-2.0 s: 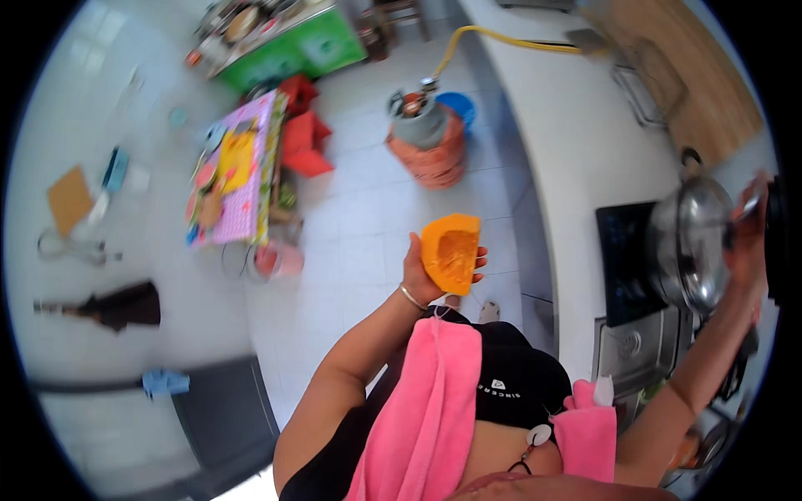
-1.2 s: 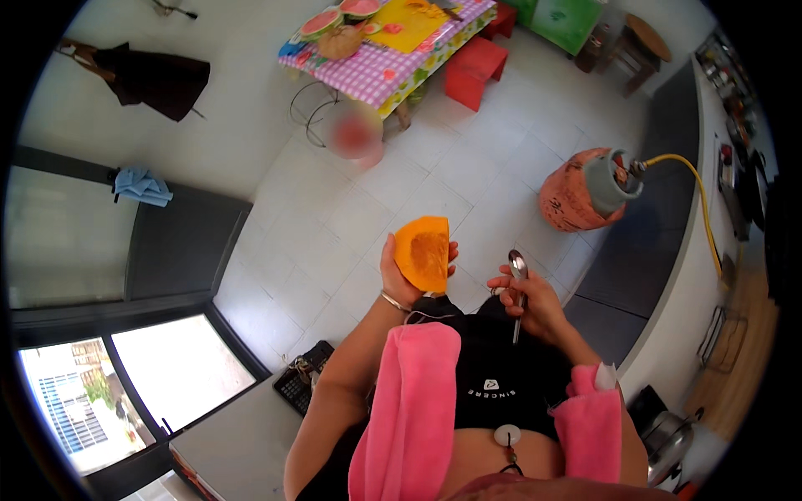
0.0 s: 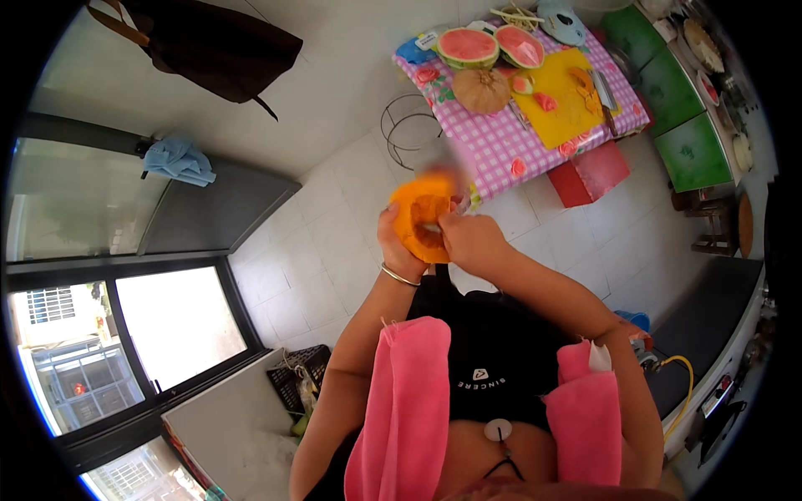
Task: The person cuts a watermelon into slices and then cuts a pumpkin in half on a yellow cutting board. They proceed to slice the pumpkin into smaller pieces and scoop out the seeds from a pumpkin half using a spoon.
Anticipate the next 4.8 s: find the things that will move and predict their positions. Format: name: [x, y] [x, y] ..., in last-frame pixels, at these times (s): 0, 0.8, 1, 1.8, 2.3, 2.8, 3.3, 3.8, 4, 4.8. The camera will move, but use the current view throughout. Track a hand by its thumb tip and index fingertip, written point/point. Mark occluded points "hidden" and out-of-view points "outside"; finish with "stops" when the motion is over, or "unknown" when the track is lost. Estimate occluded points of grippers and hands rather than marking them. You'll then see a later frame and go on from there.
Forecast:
peeled orange pumpkin piece: [424, 218] [422, 141] [418, 132] [412, 137] [407, 146] [405, 145] [400, 151] [390, 129] [395, 129] [416, 155]
metal spoon: [441, 229] [433, 160] [433, 133] [427, 133] [430, 138] [432, 143] [435, 179] [438, 158] [450, 150] [444, 109]
left hand: [396, 203]/[427, 184] [396, 122]/[425, 120] [392, 110]/[422, 110] [387, 118]/[412, 116] [378, 130]/[407, 125] [374, 130]/[405, 123] [372, 137]/[404, 129] [375, 134]/[387, 111] [369, 131]/[389, 112] [387, 141]/[428, 137]
right hand: [449, 237]/[450, 229] [442, 165]/[442, 162] [441, 137]/[442, 134] [437, 142]/[439, 136] [437, 149]/[443, 140] [440, 147]/[440, 142] [425, 168]/[430, 179] [428, 149]/[426, 159] [440, 132]/[430, 136] [447, 105]/[443, 99]

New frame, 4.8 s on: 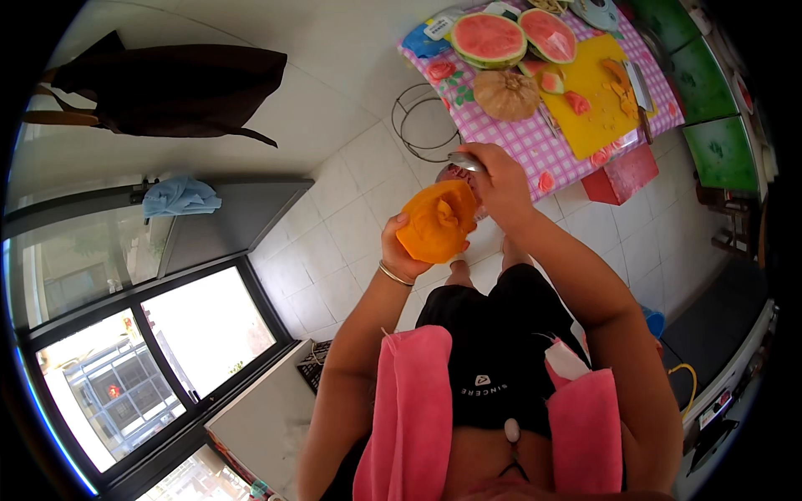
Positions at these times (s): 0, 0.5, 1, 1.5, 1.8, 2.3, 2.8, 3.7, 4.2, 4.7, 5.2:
peeled orange pumpkin piece: [437, 222] [425, 209] [422, 198] [422, 206] [419, 203] [420, 209] [415, 209] [408, 198] [413, 204] [408, 205] [423, 206]
metal spoon: [471, 165] [449, 178] [445, 174] [442, 191] [439, 190] [433, 209] [434, 213] [447, 178] [446, 211] [446, 244] [447, 219]
left hand: [403, 209]/[451, 192] [396, 209]/[428, 185] [398, 200]/[422, 174] [403, 206]/[429, 182] [389, 201]/[418, 178] [393, 203]/[422, 182] [392, 204]/[422, 181] [378, 194]/[412, 171] [385, 200]/[416, 179] [389, 205]/[417, 180] [399, 198]/[424, 182]
right hand: [475, 161]/[471, 149] [460, 191]/[461, 184] [457, 189]/[459, 181] [454, 207]/[453, 195] [451, 202]/[452, 194] [447, 217]/[447, 209] [447, 223]/[447, 217] [456, 191]/[457, 179] [454, 216]/[454, 204] [430, 223]/[434, 227] [441, 203]/[443, 202]

